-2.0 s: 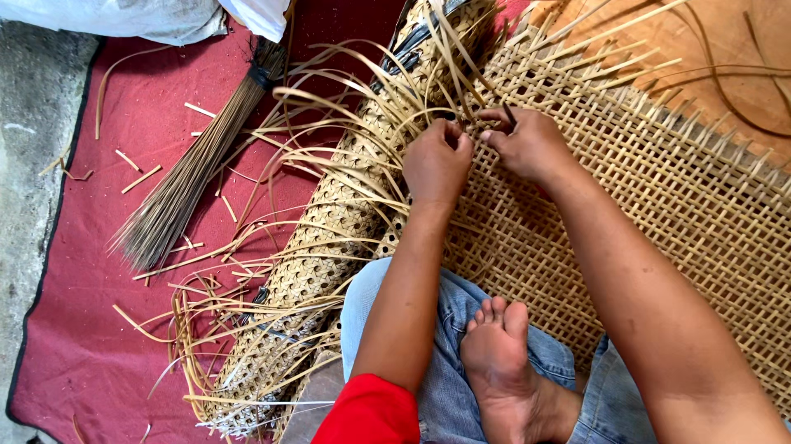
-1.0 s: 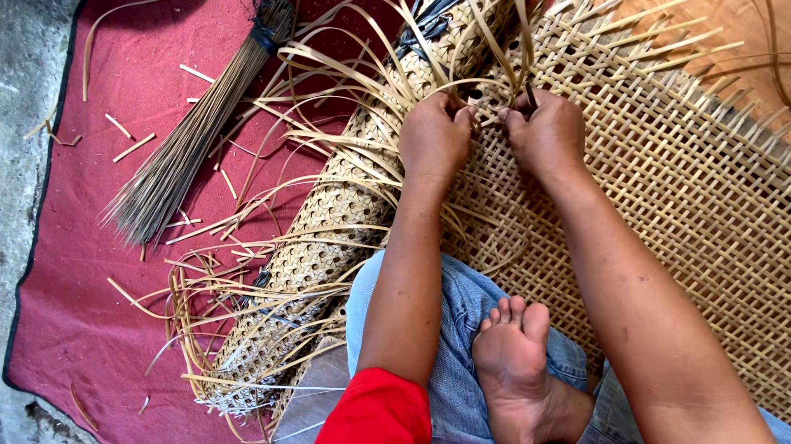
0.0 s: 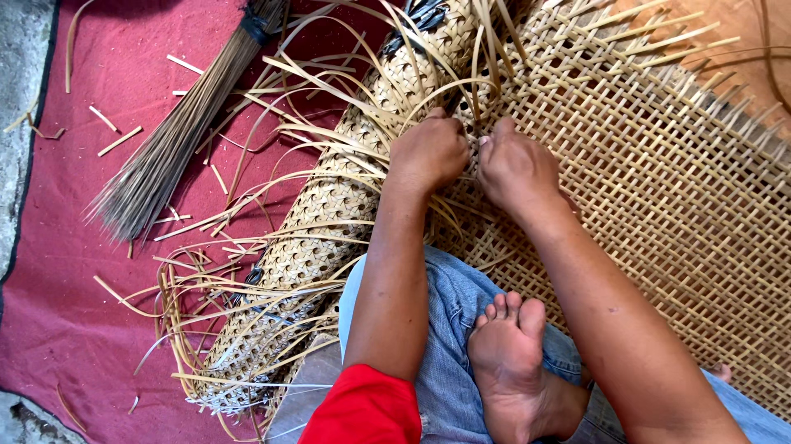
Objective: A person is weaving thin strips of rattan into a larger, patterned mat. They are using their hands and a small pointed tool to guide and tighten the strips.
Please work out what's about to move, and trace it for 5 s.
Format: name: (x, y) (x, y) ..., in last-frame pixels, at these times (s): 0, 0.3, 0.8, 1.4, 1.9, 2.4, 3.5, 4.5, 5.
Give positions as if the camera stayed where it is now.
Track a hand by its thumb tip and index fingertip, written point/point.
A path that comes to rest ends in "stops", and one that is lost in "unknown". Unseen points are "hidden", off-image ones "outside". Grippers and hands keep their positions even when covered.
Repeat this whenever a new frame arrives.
red-handled pointed awl: hidden hidden hidden hidden (518, 229) (593, 244) (571, 269) (552, 261) (674, 280)
left hand: (460, 139)/(462, 140) (461, 139)/(464, 140) (460, 139)/(460, 140) (466, 128)/(458, 140) (455, 160)/(450, 155) (471, 110)/(473, 113) (472, 140)/(470, 121) (469, 153)/(479, 130) (486, 159)/(482, 137)
right hand: (485, 147)/(495, 156) (472, 144)/(487, 152) (471, 143)/(485, 146) (460, 148)/(467, 156) (430, 228)/(449, 229) (576, 229)/(583, 241) (576, 206)/(564, 217) (587, 189)/(570, 208) (655, 264)/(656, 264)

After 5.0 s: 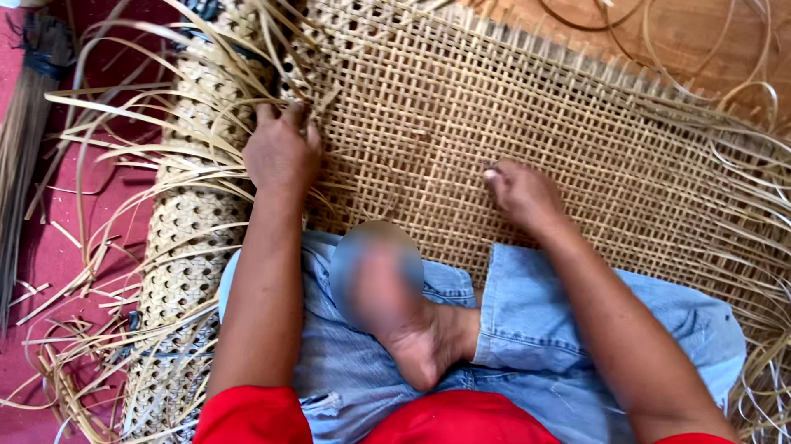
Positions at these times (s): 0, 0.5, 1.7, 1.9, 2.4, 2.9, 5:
red-handled pointed awl: (509, 187) (568, 242) (540, 241) (537, 239) (716, 224) (774, 246) (524, 186)
left hand: (311, 129)/(302, 110) (325, 121)/(310, 121) (326, 127)/(311, 119) (327, 127)/(314, 118) (326, 136)/(313, 122) unknown
right hand: (490, 179)/(494, 179) (543, 193)/(542, 207) (547, 164)/(537, 189) (544, 163)/(533, 189) (698, 216)/(700, 228) (749, 236)/(752, 229) (413, 223)/(405, 218)

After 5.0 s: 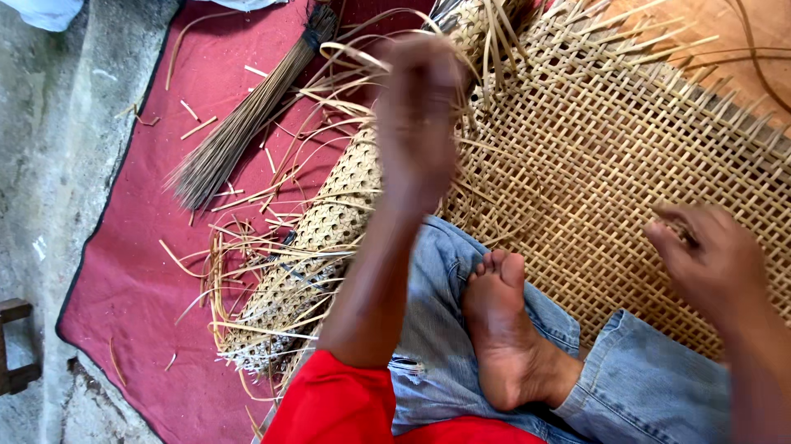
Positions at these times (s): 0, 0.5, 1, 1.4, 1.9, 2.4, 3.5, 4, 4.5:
red-handled pointed awl: (687, 239) (547, 181) (516, 81) (540, 71) (521, 80) (557, 109) hidden (556, 91) (555, 110)
thin rattan strip: hidden (587, 248) (533, 118) (454, 87) (431, 29) (511, 82) (480, 169) stops
left hand: (462, 94)/(474, 74) (543, 148)/(556, 125) (468, 97)/(455, 67) (444, 54)/(461, 47) (419, 36)/(435, 51) (497, 88)/(506, 84) (472, 116)/(461, 122) (461, 120)/(458, 131) (462, 119)/(464, 124)
right hand: (545, 238)/(539, 231) (547, 133)/(509, 133) (473, 60)/(456, 65) (519, 14)/(498, 47) (493, 87)/(497, 87) (539, 65)/(525, 77) (516, 132)/(531, 143) (503, 100)/(505, 104) (503, 102)/(503, 107)

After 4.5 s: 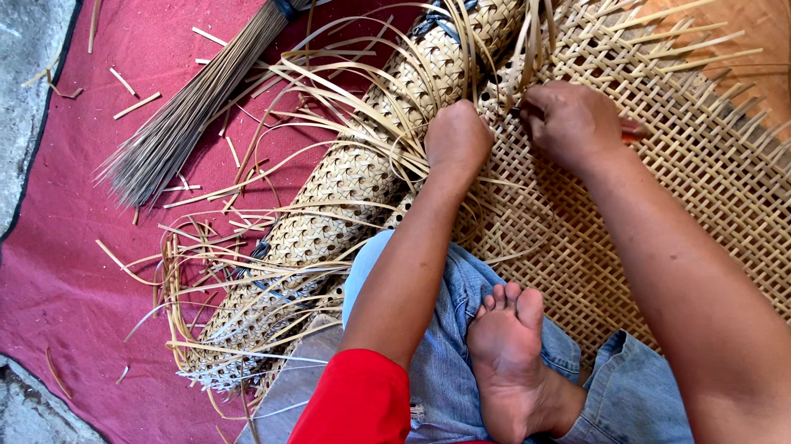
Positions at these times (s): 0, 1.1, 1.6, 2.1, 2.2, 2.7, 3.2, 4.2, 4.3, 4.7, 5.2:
red-handled pointed awl: (591, 126) (550, 105) (674, 144) outside (760, 172) (555, 108) (556, 108) (620, 102) (620, 103) (651, 72) (636, 77)
thin rattan strip: (494, 181) (513, 174) (592, 151) (706, 118) (632, 133) (513, 120) (515, 123) (516, 118) (517, 118) (512, 120) (503, 115)
left hand: (475, 124)/(478, 130) (459, 124)/(477, 125) (492, 100)/(487, 105) (591, 153)/(566, 136) (557, 172)/(519, 169) (512, 133)/(497, 135) (514, 137)/(504, 144) (514, 130)/(507, 149) (512, 129)/(507, 146) stops

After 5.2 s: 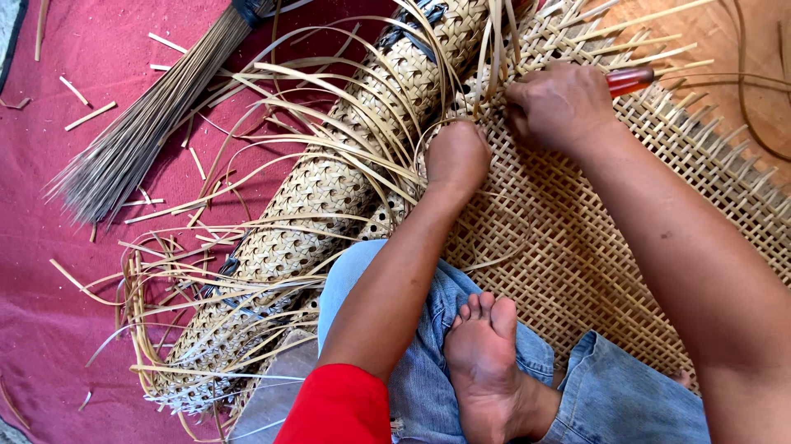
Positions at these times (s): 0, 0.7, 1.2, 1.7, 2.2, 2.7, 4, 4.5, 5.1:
red-handled pointed awl: (601, 86) (554, 122) (698, 133) (613, 118) (541, 105) (608, 120) (711, 106) (644, 97) (574, 89)
thin rattan strip: (476, 122) (481, 109) (582, 110) (648, 108) (502, 126) (502, 121) (601, 93) (623, 105) (530, 195)
left hand: (483, 131)/(484, 151) (477, 133)/(474, 136) (491, 102)/(491, 108) (552, 145)/(537, 136) (501, 143)/(491, 147) (484, 136)/(493, 143) (529, 102)/(528, 101) (591, 148)/(563, 141) (519, 146)/(512, 155)
right hand: (509, 105)/(528, 110) (501, 119)/(513, 100) (666, 105)/(678, 116) unknown

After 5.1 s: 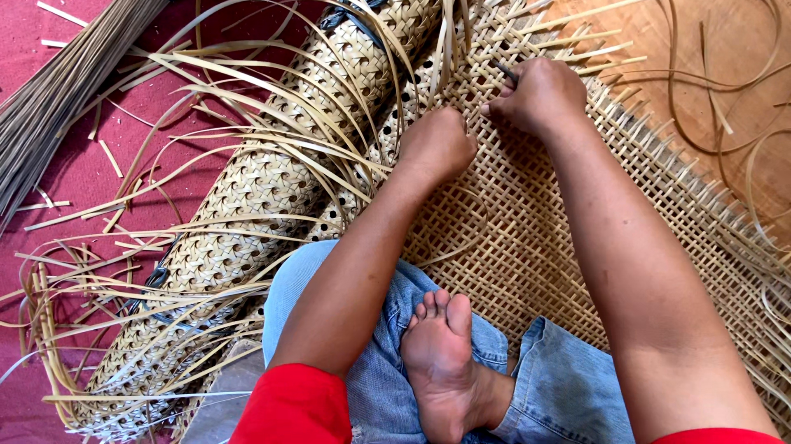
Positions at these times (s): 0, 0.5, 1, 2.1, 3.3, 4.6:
red-handled pointed awl: (522, 84) (604, 99) (617, 77) hidden (471, 179) (556, 323)
thin rattan strip: (482, 191) (480, 199) (484, 204) hidden (618, 69) (618, 69)
left hand: (471, 142)/(463, 151) (462, 137)/(464, 150) (460, 129)/(470, 149) (435, 65)/(438, 85) (392, 96)/(335, 10) (445, 131)/(430, 98)
right hand: (482, 111)/(509, 104) (515, 86)/(530, 91) (519, 86)/(531, 84) unknown

